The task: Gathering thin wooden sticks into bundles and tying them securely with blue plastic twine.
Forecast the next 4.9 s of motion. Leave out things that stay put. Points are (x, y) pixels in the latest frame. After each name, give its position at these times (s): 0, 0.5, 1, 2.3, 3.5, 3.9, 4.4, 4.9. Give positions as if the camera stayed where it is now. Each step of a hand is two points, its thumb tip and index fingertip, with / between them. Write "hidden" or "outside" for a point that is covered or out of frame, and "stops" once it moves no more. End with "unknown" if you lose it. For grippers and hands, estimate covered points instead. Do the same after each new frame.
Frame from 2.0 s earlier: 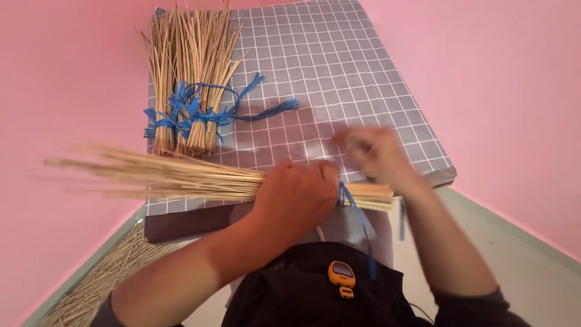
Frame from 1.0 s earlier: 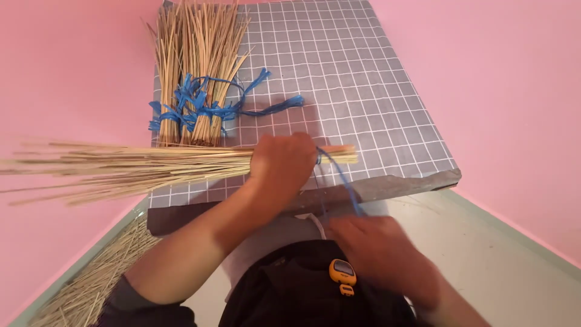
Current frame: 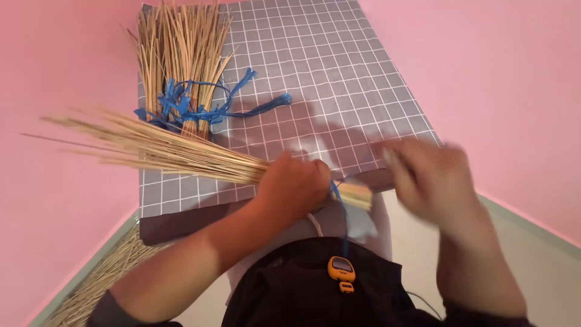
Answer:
bundle of thin wooden sticks: (218, 163) (184, 164) (238, 187) (280, 201) stops
blue plastic twine: (336, 190) (323, 164) (333, 169) (317, 124) (307, 113) (303, 109) (303, 112) (305, 116)
left hand: (318, 173)/(309, 178) (298, 152)/(292, 154) (334, 182)/(320, 158) (328, 141)/(318, 137) (305, 113)/(304, 108) (306, 116)/(297, 106) (301, 115)/(297, 109) (300, 116)/(305, 115)
right hand: (389, 155)/(380, 148) (341, 222)/(327, 208) (323, 185)/(322, 174) (336, 109)/(332, 119) (310, 110)/(319, 83) (308, 114)/(317, 80) (303, 123)/(298, 100) (308, 105)/(305, 105)

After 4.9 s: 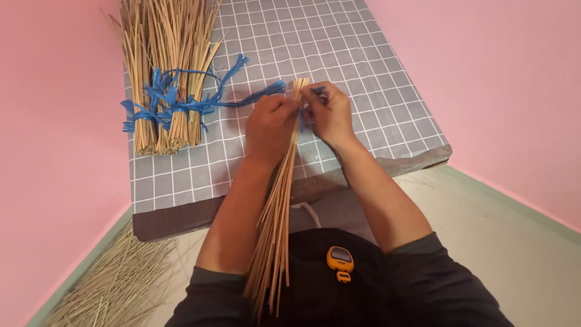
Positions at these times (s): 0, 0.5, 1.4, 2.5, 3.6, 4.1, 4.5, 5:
bundle of thin wooden sticks: (281, 189) (280, 189) (278, 190) (279, 184) (255, 78) (325, 40) (282, 39) (288, 48)
blue plastic twine: (303, 105) (297, 106) (283, 95) (295, 105) (366, 62) (309, 109) (283, 111) (296, 111)
left hand: (298, 105)/(302, 104) (295, 103)/(289, 116) (293, 99)/(286, 112) (275, 91)/(279, 101) (264, 93)/(276, 89) (319, 119)/(307, 89) (295, 111)/(276, 78) (298, 103)/(294, 89)
right hand: (306, 93)/(303, 93) (307, 109)/(303, 87) (294, 105)/(293, 106) (322, 86)/(326, 104) (346, 93)/(356, 76) (324, 93)/(305, 95) (337, 88)/(332, 72) (289, 126)/(301, 83)

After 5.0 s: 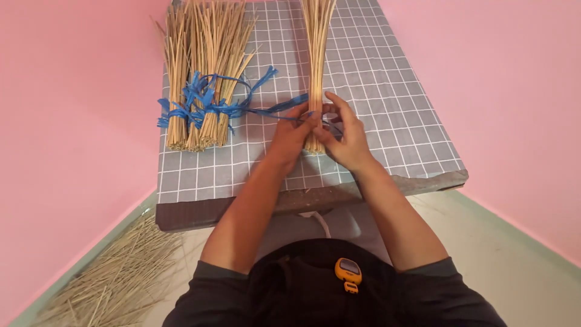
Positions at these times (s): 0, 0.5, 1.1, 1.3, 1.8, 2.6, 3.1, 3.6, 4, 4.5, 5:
bundle of thin wooden sticks: (317, 62) (318, 63) (308, 61) (313, 62) (361, 97) (513, 189) (395, 201) (349, 202) outside (449, 176) (385, 155)
blue plastic twine: (318, 121) (327, 117) (323, 120) (327, 117) (405, 173) (553, 258) (455, 278) (411, 277) outside (494, 242) (438, 220)
left hand: (320, 113)/(317, 100) (318, 124)/(316, 100) (313, 109)/(309, 95) (321, 115)/(312, 92) (255, 146)/(248, 133) (213, 182)/(206, 166) (210, 180)/(205, 164) (207, 180)/(204, 167) (209, 179)/(205, 168) (232, 190)/(216, 167) (233, 193)/(218, 174)
right hand: (310, 134)/(325, 94) (324, 128)/(336, 90) (310, 134)/(324, 92) (320, 131)/(329, 92) (388, 179)/(395, 130) (535, 272)/(541, 246) (449, 289)/(443, 268) (408, 284)/(401, 249) (577, 289)/outside (487, 261)/(488, 237) (432, 234)/(431, 194)

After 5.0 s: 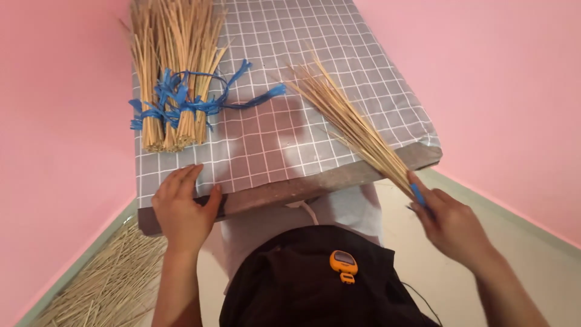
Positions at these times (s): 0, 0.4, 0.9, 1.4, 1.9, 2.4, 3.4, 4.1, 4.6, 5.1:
bundle of thin wooden sticks: (365, 138) (472, 103) (405, 59) (309, 56) (411, 34) (280, 54) (234, 66) (243, 68) (240, 69) (234, 78)
blue plastic twine: (418, 195) (482, 170) (398, 123) (326, 83) (429, 78) (316, 116) (297, 126) (306, 128) (306, 125) (279, 143)
left hand: (218, 186)/(201, 168) (218, 188)/(200, 170) (217, 180)/(203, 171) (216, 179)/(201, 170) (228, 183)/(208, 162) (301, 91)/(295, 82) (287, 99)/(279, 94) (300, 107)/(285, 97) (297, 104)/(286, 97) (268, 92)/(268, 100)
right hand: (414, 209)/(410, 172) (470, 185)/(477, 171) (398, 86)/(419, 83) (331, 94)/(334, 71) (411, 85)/(434, 41) (322, 115)/(307, 75) (305, 127)/(304, 127) (308, 127)/(312, 126) (321, 117)/(321, 113) (373, 76)/(348, 92)

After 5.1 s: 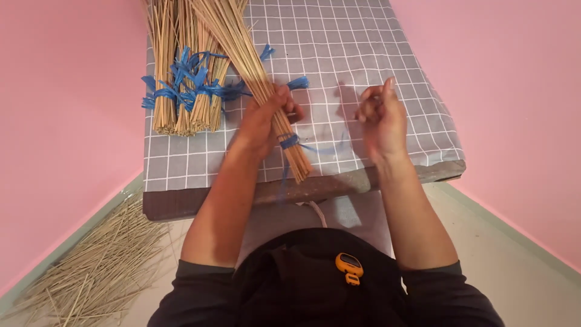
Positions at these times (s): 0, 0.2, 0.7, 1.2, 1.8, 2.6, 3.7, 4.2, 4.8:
bundle of thin wooden sticks: (250, 71) (238, 67) (216, 69) (217, 65) (198, 61) (252, 40) (363, 66) (367, 61) (362, 54)
blue plastic twine: (290, 142) (300, 131) (298, 127) (306, 128) (306, 132) (311, 145) (338, 146) stops
left hand: (284, 89)/(282, 97) (282, 81)/(281, 96) (276, 80)/(278, 102) (276, 80)/(280, 103) (270, 77)/(272, 100) (276, 23)/(281, 49) (309, 117)/(298, 103) (311, 117)/(301, 105) (268, 91)/(256, 82)
right hand: (396, 81)/(367, 95) (362, 93)/(354, 89) (292, 136)/(308, 93) (292, 133)/(300, 87) (291, 147)/(299, 92) (304, 133)/(310, 95) (364, 105)/(384, 83) (346, 112)/(370, 78) (359, 103)/(375, 87)

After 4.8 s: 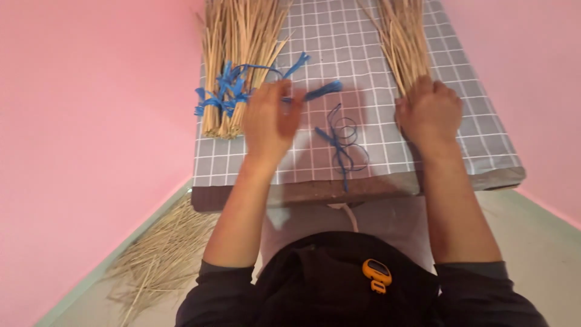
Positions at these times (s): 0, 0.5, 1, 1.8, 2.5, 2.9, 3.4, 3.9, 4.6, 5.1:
bundle of thin wooden sticks: (407, 50) (398, 55) (397, 53) (402, 71) stops
bundle of thin wooden sticks: (231, 53) (240, 50) (213, 20) (357, 47) (358, 57) (353, 57) (349, 58) (357, 57) (358, 53) (360, 45)
left hand: (302, 95)/(291, 86) (250, 104)/(220, 74) (229, 68)/(199, 45) (337, 100)/(342, 97) (346, 109)/(342, 93) (341, 112)/(340, 95) (340, 113)/(346, 107) (347, 117)/(350, 108) (344, 119)/(350, 95) (341, 116)/(333, 84)
right hand: (402, 103)/(422, 85) (400, 99)/(416, 83) (399, 99)/(423, 76) (341, 114)/(356, 82) (355, 111)/(353, 111) (354, 114)/(353, 112) (356, 112)/(353, 108) (350, 113)/(349, 105) (345, 106)/(345, 105) (351, 100)/(343, 87)

